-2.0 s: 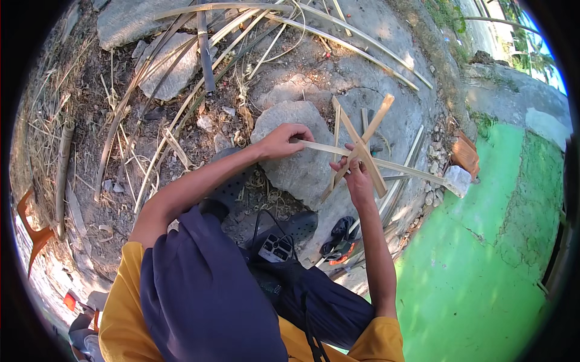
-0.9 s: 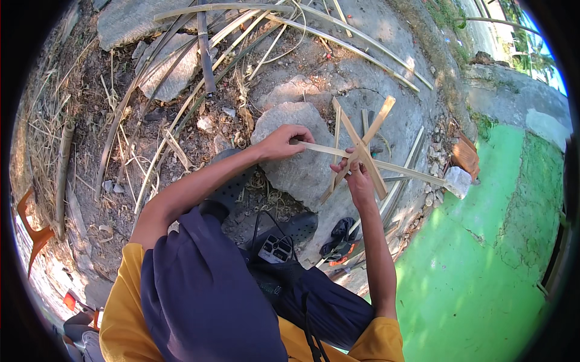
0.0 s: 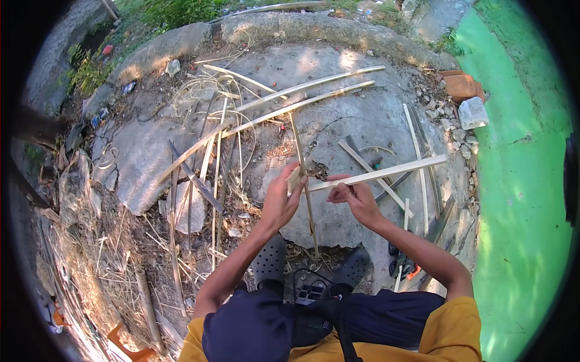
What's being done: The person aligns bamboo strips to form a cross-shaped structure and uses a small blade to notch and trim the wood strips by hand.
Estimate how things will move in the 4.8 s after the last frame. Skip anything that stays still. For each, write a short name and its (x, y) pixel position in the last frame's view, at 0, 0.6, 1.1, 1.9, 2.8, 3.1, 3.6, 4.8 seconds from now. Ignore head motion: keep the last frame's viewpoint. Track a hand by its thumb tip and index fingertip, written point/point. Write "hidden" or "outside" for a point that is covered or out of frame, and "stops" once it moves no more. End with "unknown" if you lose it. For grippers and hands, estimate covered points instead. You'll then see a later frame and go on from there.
crossed bamboo frame: (301, 179) (238, 164) (262, 173) (281, 177) (270, 176) (263, 175) stops
long bamboo strip with dark back: (378, 174) (382, 163) (297, 205) (305, 203) (302, 204) stops
left hand: (305, 177)/(300, 163) (240, 169)/(243, 157) (262, 178)/(260, 162) (284, 185)/(280, 166) (274, 180)/(274, 170) (265, 178)/(266, 170) (266, 178)/(266, 171) (264, 182)/(265, 176)
right hand: (339, 183)/(329, 177) (385, 198)/(385, 190) (330, 230)/(335, 221) (335, 225)/(340, 217) (332, 227)/(336, 218) (324, 229)/(328, 221) stops

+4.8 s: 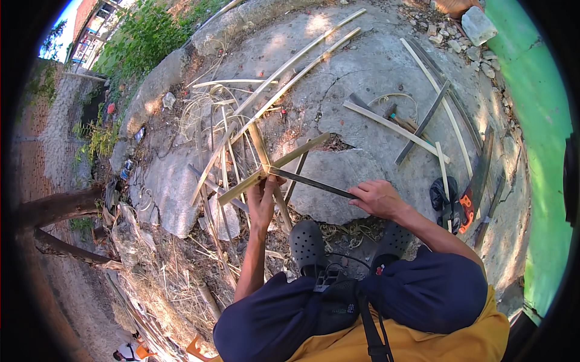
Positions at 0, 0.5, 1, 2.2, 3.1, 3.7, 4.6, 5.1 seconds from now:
crossed bamboo frame: (268, 169) (254, 170) (240, 168) (254, 179) (261, 190) (270, 180) (262, 148) (240, 135)
long bamboo strip with dark back: (317, 185) (316, 180) (333, 167) (324, 175) (326, 196) (326, 180) (336, 151) (316, 137)
left hand: (273, 174)/(275, 168) (255, 177)/(259, 160) (237, 175)/(243, 162) (239, 155)/(272, 151) (246, 193)/(280, 158) (294, 178)/(278, 175) (280, 136)/(270, 139) (257, 124)/(250, 130)
right hand: (352, 202)/(353, 191) (355, 200)/(354, 186) (370, 187)/(364, 173) (362, 181)/(355, 169) (369, 200)/(359, 182) (369, 185)/(358, 170) (388, 159)/(389, 140) (417, 157)/(417, 147)

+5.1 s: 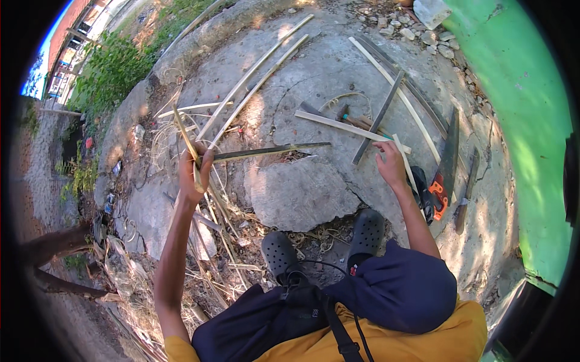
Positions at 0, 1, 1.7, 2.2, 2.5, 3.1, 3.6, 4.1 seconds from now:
crossed bamboo frame: (197, 160) (204, 186) (211, 186) (219, 177) (227, 171) (181, 156) (245, 179) (248, 173)
long bamboo strip with dark back: (270, 150) (275, 164) (293, 179) (299, 177) (303, 171) (312, 149) stops
short bamboo piece with dark back: (314, 111) (314, 111) (314, 111) (314, 111) (319, 111) (326, 112) (297, 193) (294, 186)
pale flat bamboo strip: (353, 129) (353, 129) (360, 129) (352, 153) stops
left hand: (210, 149)/(205, 154) (218, 173)/(212, 177) (223, 175)/(216, 178) (235, 174)/(229, 177) (240, 162)/(231, 163) (185, 137)/(188, 129) (251, 171)/(250, 159) (270, 197)/(256, 170)
right hand: (379, 152)/(377, 143) (340, 172)/(333, 155) (359, 144)/(361, 129) (335, 130)/(336, 121) (326, 119)/(329, 113) (339, 132)/(340, 122) (313, 199)/(311, 188) (309, 193)/(307, 182)

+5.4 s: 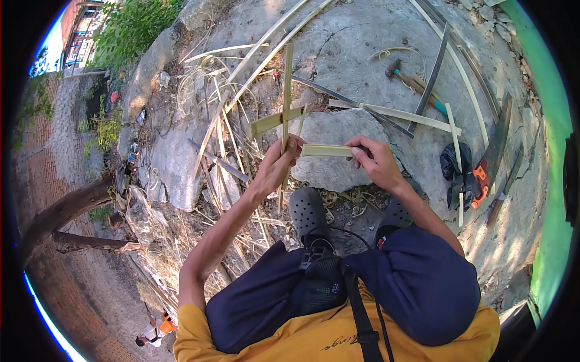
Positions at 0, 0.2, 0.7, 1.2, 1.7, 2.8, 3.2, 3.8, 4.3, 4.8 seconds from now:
crossed bamboo frame: (286, 116) (288, 114) (294, 112) (300, 104) (302, 95) (272, 80) (295, 118) (314, 128) (325, 127) (315, 120)
short bamboo piece with dark back: (328, 150) (330, 148) (334, 157) (347, 158) (356, 151) (403, 112) (343, 143) (345, 144) (347, 144) (350, 142)
left hand: (297, 137)/(305, 145) (297, 138)/(298, 152) (316, 148)/(316, 147) (326, 146)/(323, 133) (334, 142)/(330, 122) (279, 93)/(285, 74) (306, 130)/(310, 112) (333, 157)/(326, 129) (331, 160)/(327, 130) (329, 158)/(326, 125)
right hand: (356, 149)/(348, 146) (357, 148)/(348, 147) (331, 158)/(331, 159) (342, 139)/(332, 143) (359, 126)/(346, 128) (399, 109)/(395, 100) (340, 148)/(339, 130) (342, 149)/(343, 135) (343, 150)/(343, 131) (359, 151)/(360, 138)

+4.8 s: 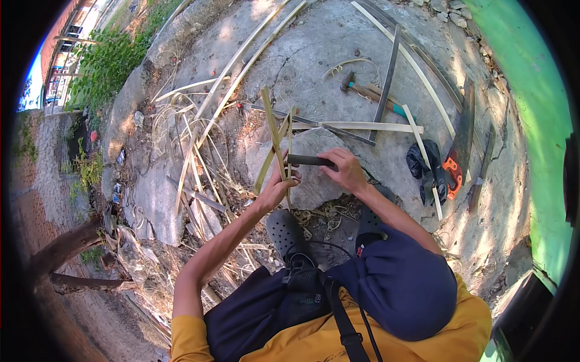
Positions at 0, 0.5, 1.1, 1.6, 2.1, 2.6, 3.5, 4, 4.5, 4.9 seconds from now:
crossed bamboo frame: (277, 145) (276, 144) (271, 144) (272, 145) (265, 146) stops
left hand: (296, 179)/(289, 148) (293, 183)/(286, 145) (288, 163)/(286, 148) stops

